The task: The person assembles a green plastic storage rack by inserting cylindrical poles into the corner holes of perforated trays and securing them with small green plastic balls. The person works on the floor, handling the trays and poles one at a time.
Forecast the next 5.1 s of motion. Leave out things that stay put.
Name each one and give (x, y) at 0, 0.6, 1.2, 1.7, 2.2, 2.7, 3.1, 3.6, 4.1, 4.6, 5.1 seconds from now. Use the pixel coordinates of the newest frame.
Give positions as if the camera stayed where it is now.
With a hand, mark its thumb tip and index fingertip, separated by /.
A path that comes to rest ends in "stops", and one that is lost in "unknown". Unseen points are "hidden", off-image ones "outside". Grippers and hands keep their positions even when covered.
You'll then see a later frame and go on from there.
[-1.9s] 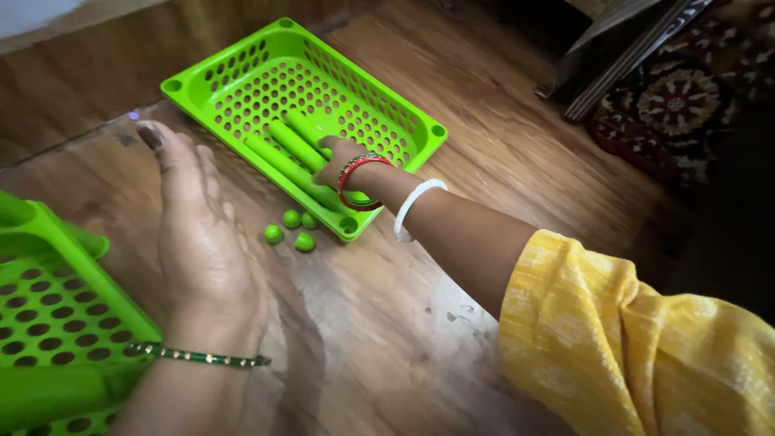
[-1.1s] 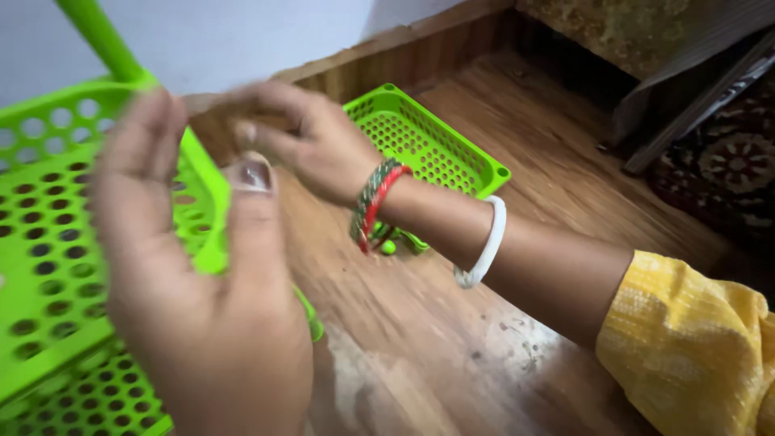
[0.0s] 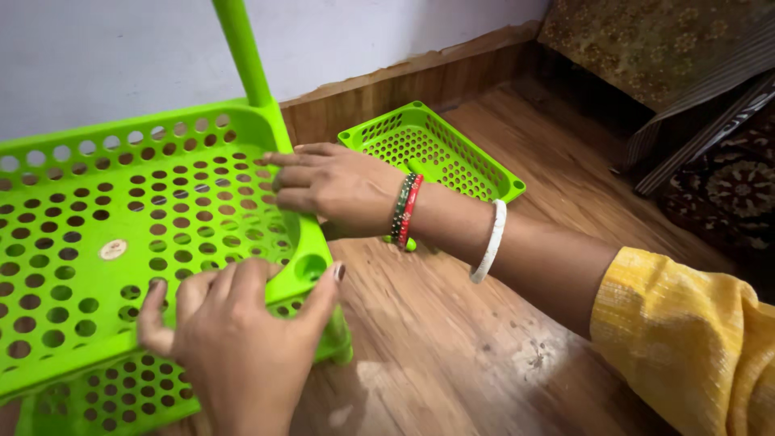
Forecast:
green two-tier plastic rack: (139, 254) (164, 237) (144, 250) (133, 243) (134, 246) (129, 248) (129, 254) (136, 251) (131, 256) stops
green plastic pole: (242, 48) (242, 48) (242, 48) (242, 48) (242, 48) (247, 117) (263, 116) (270, 115) (268, 118) (272, 122) (278, 125)
left hand: (328, 272)/(273, 282) (287, 342)/(248, 310) (220, 384)/(207, 314) (225, 338)/(187, 297) (237, 292)/(199, 289) (287, 243)/(269, 252) (298, 265)/(277, 252) (298, 253)/(286, 233) (305, 258)/(286, 242) (296, 264)/(287, 238) (302, 258)/(289, 235)
right hand: (312, 228)/(270, 199) (308, 286)/(288, 253) (299, 246)/(279, 208) (245, 291)/(243, 270) (293, 228)/(319, 155) (193, 159)/(215, 162) (213, 198)/(280, 203) (194, 166)/(257, 193) (225, 184)/(280, 190) (194, 157)/(254, 187) (215, 175)/(268, 189)

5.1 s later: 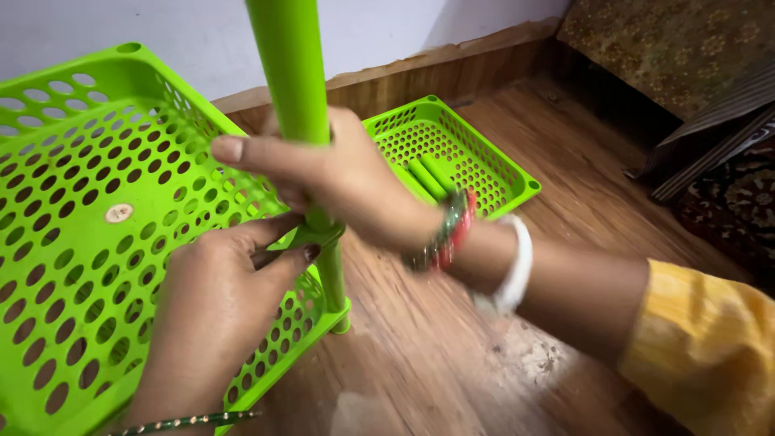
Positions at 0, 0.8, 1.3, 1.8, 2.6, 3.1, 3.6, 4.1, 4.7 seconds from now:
green plastic pole: (297, 103) (296, 108) (301, 109) (302, 117) (300, 123) (291, 114) (292, 113) (285, 110) (292, 110)
right hand: (230, 151)/(284, 170) (233, 159)/(300, 186) (231, 169)/(285, 191) (246, 161)/(279, 180) (231, 153)/(273, 168) (272, 196)/(310, 167) (218, 134)/(255, 157) (229, 157)/(288, 173) (238, 107)/(295, 171)

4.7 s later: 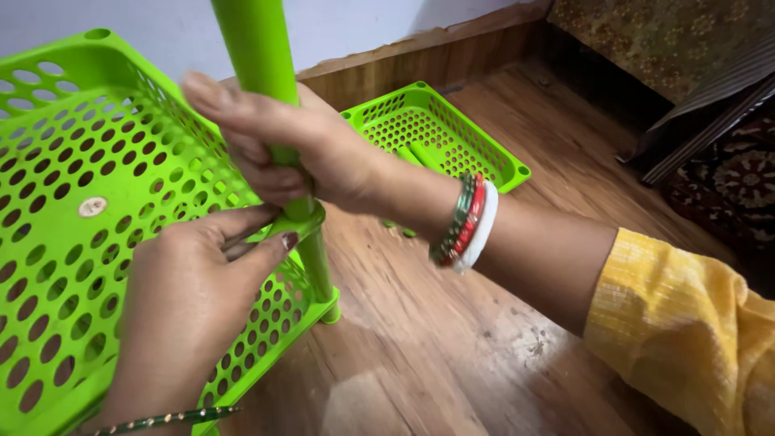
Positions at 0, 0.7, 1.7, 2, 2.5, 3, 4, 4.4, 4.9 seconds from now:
green two-tier plastic rack: (115, 228) (112, 229) (116, 224) (115, 226) (119, 224) (118, 224) (181, 252) stops
green plastic pole: (266, 91) (255, 89) (252, 83) (278, 91) (290, 92) (244, 105) (246, 126) (264, 141) (259, 160)
left hand: (292, 234)/(271, 219) (287, 239)/(274, 215) (289, 236)/(275, 212) (290, 235)/(280, 206) (287, 241)/(273, 207) (283, 247)/(267, 216) (263, 224)/(259, 219) (293, 234)/(282, 226) (173, 118)/(113, 95)
right hand: (204, 86)/(274, 156) (178, 90)/(233, 151) (173, 114)/(228, 135) (191, 106)/(242, 156) (211, 44)/(275, 109) (220, 110)/(222, 128) (241, 177)/(253, 123) (262, 157)/(274, 126) (323, 182)/(280, 173)

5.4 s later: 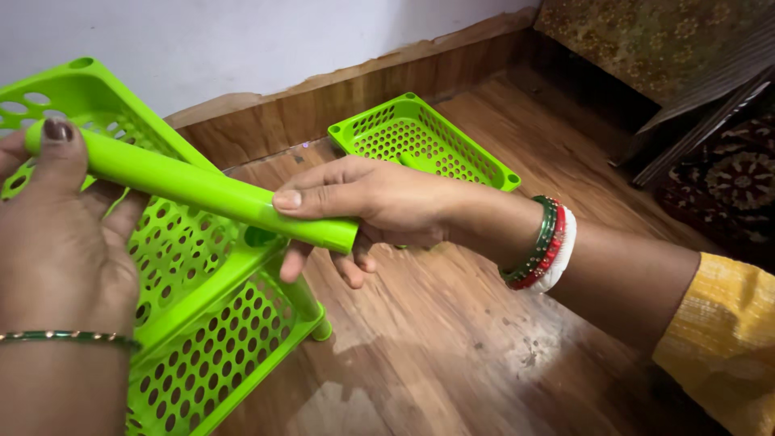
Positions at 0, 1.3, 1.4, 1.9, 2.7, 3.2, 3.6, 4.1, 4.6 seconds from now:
green two-tier plastic rack: (163, 272) (163, 272) (163, 272) (163, 272) (163, 272) (163, 272) (163, 272) (107, 252) (75, 258)
green plastic pole: (194, 185) (369, 141) (377, 142) (444, 129) (450, 165) (443, 163) (451, 175) stops
left hand: (54, 128)/(31, 127) (331, 155)/(302, 161) (329, 153)/(302, 167) (365, 143)/(340, 156) (393, 143)/(365, 156) (390, 152)/(355, 166) (421, 197)/(367, 153) (251, 304)/(210, 256) (229, 315)/(181, 303)
right hand: (286, 198)/(264, 229) (371, 154)/(364, 171) (383, 155)/(376, 171) (447, 153)/(445, 162) (473, 191)/(464, 166) (459, 188)/(457, 165) (348, 171)/(350, 144) (295, 199)/(278, 203) (286, 296)/(260, 276)

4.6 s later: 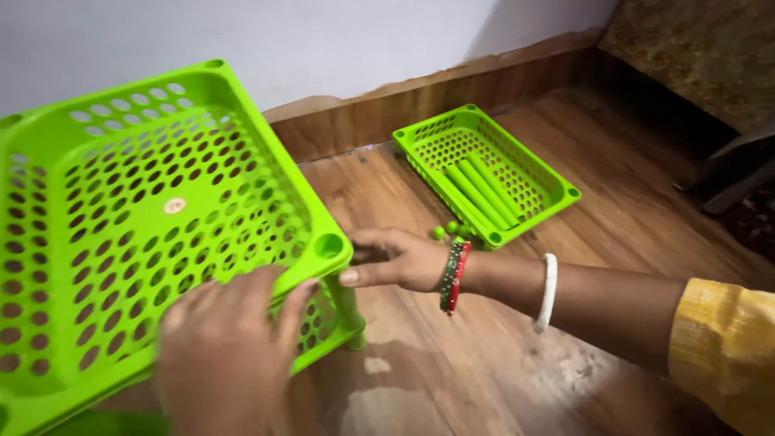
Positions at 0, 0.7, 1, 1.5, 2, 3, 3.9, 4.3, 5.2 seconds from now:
green two-tier plastic rack: (170, 230) (162, 242) (168, 233) (176, 234) (171, 235) (228, 246) (249, 229) (259, 227) (246, 227)
left hand: (307, 286)/(269, 271) (342, 276)/(286, 286) (342, 276)/(282, 288) (342, 272)/(282, 289) (325, 283)/(276, 270) (136, 395)/(177, 375) (180, 411)/(104, 332) (226, 403)/(219, 337) (254, 394)/(247, 323)
right hand: (348, 278)/(324, 259) (346, 272)/(321, 276) (348, 273)/(316, 280) (344, 268)/(315, 279) (335, 264)/(312, 286) (400, 221)/(368, 228) (220, 398)/(224, 350) (261, 376)/(245, 345) (250, 380)/(259, 355)

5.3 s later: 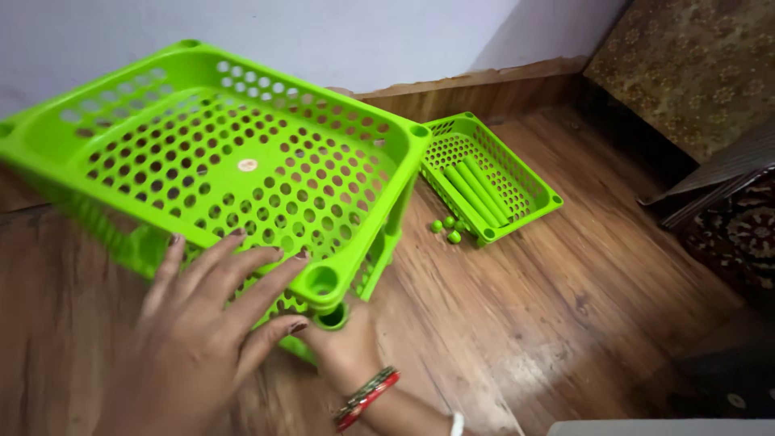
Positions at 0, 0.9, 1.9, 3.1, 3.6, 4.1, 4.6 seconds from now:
green two-tier plastic rack: (248, 194) (256, 196) (309, 203) (325, 199) stops
left hand: (294, 324)/(292, 259) (93, 265)/(37, 201) (157, 283)/(149, 248) (185, 311)/(177, 288) (187, 317)/(178, 302) (188, 317)/(176, 303) (171, 317)/(159, 294)
right hand: (292, 315)/(298, 292) (403, 228)/(416, 211) (219, 312)/(243, 273) (207, 305)/(196, 297) (208, 305)/(195, 307) (205, 308)/(193, 309) (191, 309)/(180, 305)

